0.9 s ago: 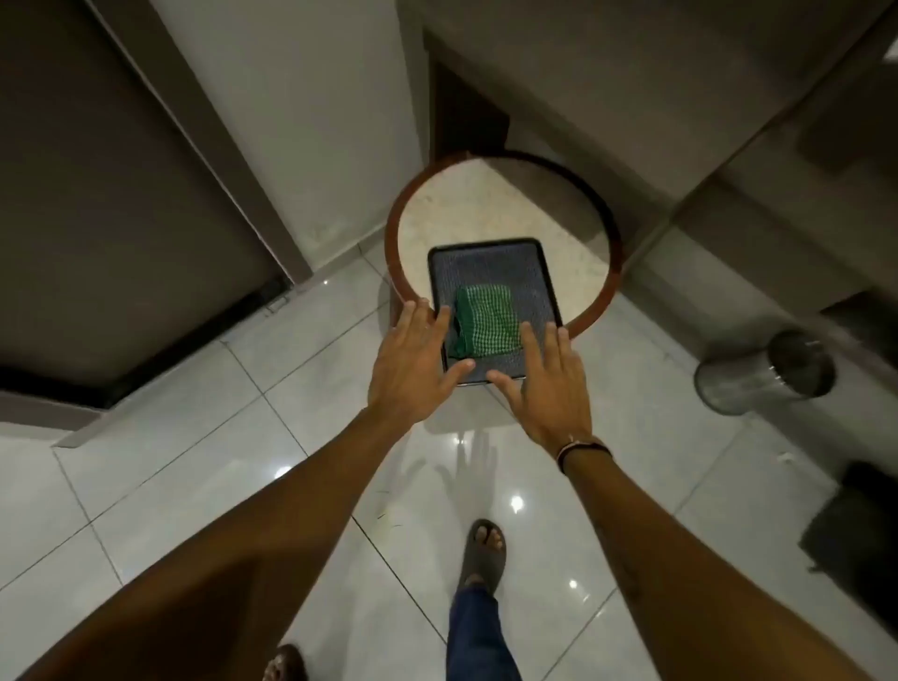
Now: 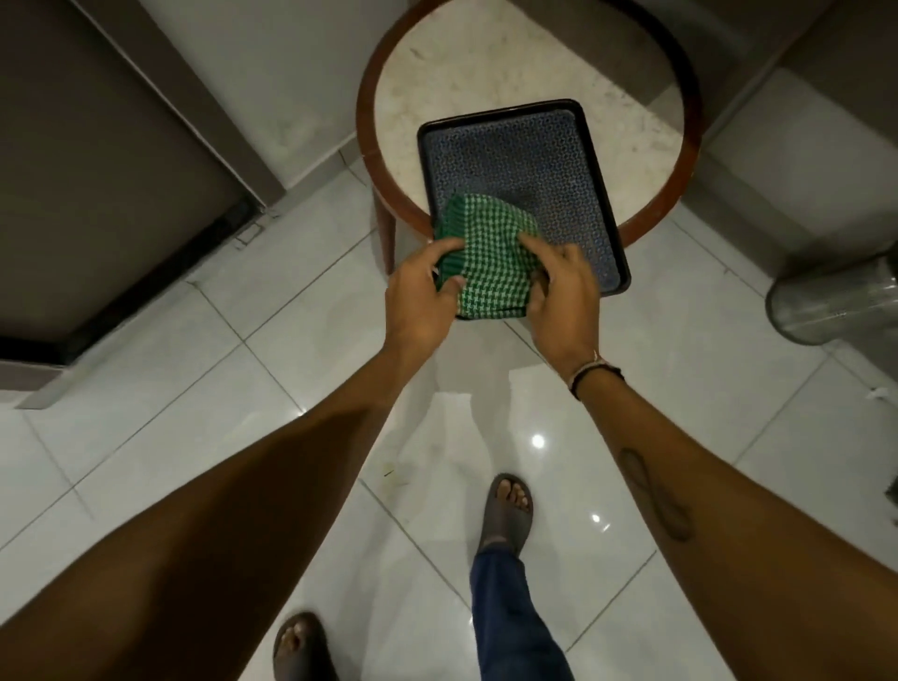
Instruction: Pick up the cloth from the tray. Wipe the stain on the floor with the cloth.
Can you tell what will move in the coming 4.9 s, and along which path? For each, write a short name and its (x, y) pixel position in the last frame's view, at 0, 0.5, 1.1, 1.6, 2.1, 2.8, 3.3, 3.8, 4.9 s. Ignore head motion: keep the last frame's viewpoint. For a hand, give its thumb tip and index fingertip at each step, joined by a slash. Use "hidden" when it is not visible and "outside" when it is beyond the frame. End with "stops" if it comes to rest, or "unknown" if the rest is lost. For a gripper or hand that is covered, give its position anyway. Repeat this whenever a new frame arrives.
green checkered cloth: (488, 257) (297, 600) (347, 620) (387, 553) (404, 544) (397, 488) (386, 468) (367, 478) (412, 494)
left hand: (455, 285)/(458, 246) (247, 621)/(269, 581) (314, 629)/(328, 605) (355, 560)/(351, 528) (350, 525)/(341, 496) (332, 513)/(325, 486) stops
right hand: (549, 296)/(529, 240) (347, 627)/(343, 577) (380, 637)/(377, 605) (383, 569)/(400, 539) (385, 537)/(404, 507) (378, 480)/(402, 461) (372, 461)/(391, 440) (351, 475)/(365, 448) (399, 484)/(419, 463)

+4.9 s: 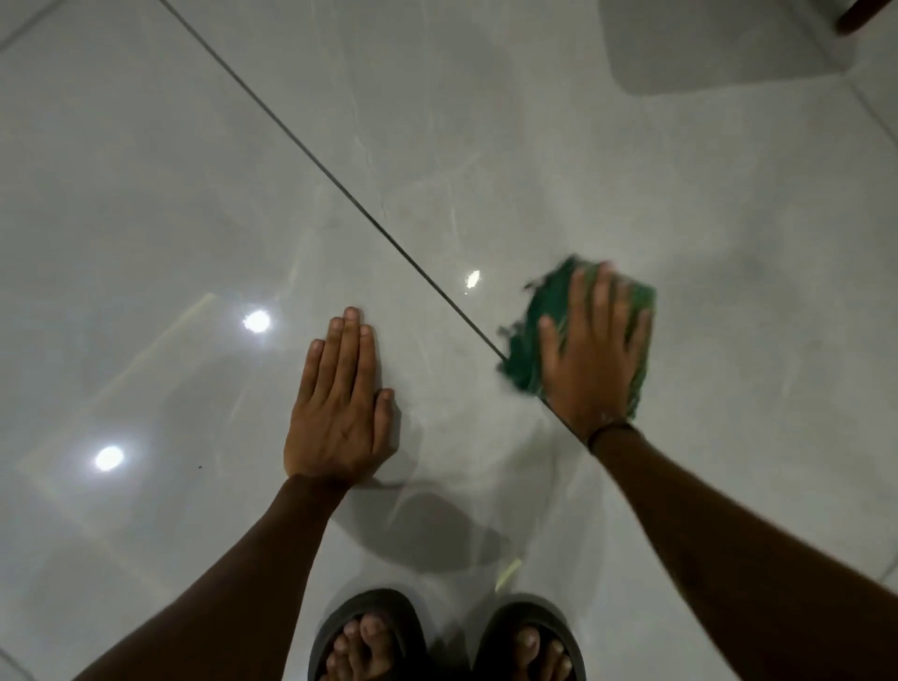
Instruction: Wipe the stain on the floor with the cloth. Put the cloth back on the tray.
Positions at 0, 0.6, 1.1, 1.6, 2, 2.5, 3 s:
green checkered cloth: (581, 337) (670, 313) (663, 431) (487, 411) (538, 444) hidden hidden
left hand: (380, 385)/(356, 324) (430, 429)/(405, 341) (448, 425)/(411, 341) (458, 428)/(424, 413) (476, 458)/(452, 438) unknown
right hand: (547, 318)/(588, 271) (658, 277)/(715, 267) (643, 394)/(697, 380) (523, 443)/(556, 393) (610, 487)/(609, 444) unknown

